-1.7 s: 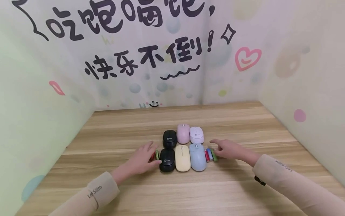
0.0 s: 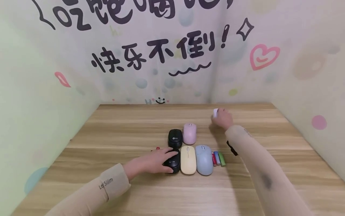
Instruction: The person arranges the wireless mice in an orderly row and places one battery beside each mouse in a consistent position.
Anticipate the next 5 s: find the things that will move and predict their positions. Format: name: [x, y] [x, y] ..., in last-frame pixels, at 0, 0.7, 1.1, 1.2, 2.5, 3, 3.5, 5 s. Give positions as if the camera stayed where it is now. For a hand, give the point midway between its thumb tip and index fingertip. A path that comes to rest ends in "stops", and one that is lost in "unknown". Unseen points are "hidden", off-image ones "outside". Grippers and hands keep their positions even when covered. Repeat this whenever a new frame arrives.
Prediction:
pink wireless mouse: [189, 133] [189, 133] [189, 133] [189, 133] [189, 125] [187, 118] [187, 119] [191, 118]
small black wireless mouse: [175, 138] [175, 138] [175, 138] [175, 138] [175, 138] [175, 138] [175, 138] [177, 131]
left hand: [175, 161] [175, 161] [175, 161] [175, 161] [175, 162] [175, 162] [175, 162] [176, 129]
right hand: [216, 115] [218, 116] [211, 113] [200, 111] [184, 123] [183, 118] [185, 110] [199, 161]

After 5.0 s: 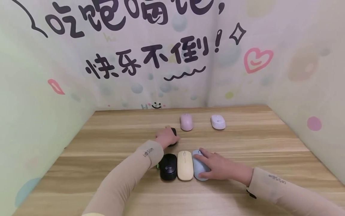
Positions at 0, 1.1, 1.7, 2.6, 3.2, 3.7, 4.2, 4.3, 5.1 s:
small black wireless mouse: [172, 136] [154, 122] stops
light blue wireless mouse: [201, 164] [201, 164] [201, 164] [200, 165] [199, 164] [205, 152] [231, 149] [230, 149] [227, 148]
left hand: [172, 133] [155, 122] [169, 140] [175, 170] stops
right hand: [195, 165] [196, 165] [195, 165] [195, 168] [193, 167] [200, 153] [226, 147] [225, 148] [222, 148]

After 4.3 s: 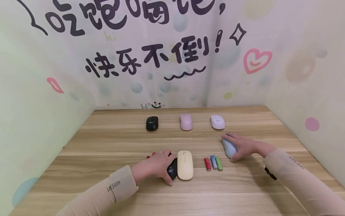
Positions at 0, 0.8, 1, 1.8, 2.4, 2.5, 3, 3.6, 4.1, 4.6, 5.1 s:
cream wireless mouse: [185, 165] [185, 165] [185, 165] [186, 165] [187, 166] [188, 165] [191, 147] [191, 146] stops
larger black wireless mouse: [171, 167] [171, 167] [171, 167] [171, 167] [171, 167] [171, 167] [171, 167] [171, 167] [171, 168] [170, 168] [160, 140]
left hand: [175, 169] [175, 169] [175, 169] [189, 169] [191, 170] [191, 168] [195, 148] [193, 144] [175, 167] [174, 169] [164, 141]

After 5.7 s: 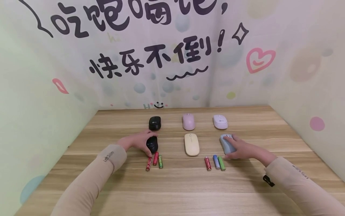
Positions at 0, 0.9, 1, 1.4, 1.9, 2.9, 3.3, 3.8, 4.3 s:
light green battery: [222, 163] [222, 163] [222, 163] [222, 163] [222, 160] [233, 121] [230, 122] stops
right hand: [223, 147] [222, 147] [223, 145] [220, 150] [218, 163] [230, 121] [228, 122] [225, 123] [229, 119]

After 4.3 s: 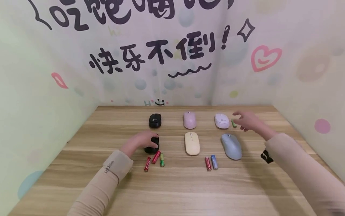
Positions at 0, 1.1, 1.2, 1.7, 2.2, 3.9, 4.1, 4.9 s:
blue battery: [215, 162] [214, 160] [214, 159] [219, 163] [218, 166] [245, 145] stops
red battery: [208, 163] [208, 163] [208, 163] [208, 163] [208, 163] [208, 163] [208, 163] [205, 136]
right hand: [232, 119] [211, 160] [210, 160] [217, 160] [218, 162] unknown

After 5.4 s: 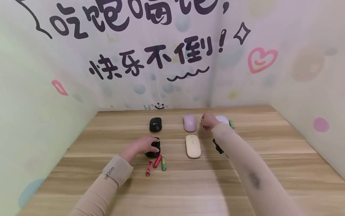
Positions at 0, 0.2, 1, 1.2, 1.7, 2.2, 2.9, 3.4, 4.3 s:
green and yellow battery: [163, 164] [163, 164] [163, 164] [163, 164] [164, 162] [165, 159] [206, 145] [206, 144] [202, 149]
right hand: [201, 123] [199, 125] [190, 127] [170, 148] [163, 164] [166, 160] [205, 145] [203, 144] [158, 162]

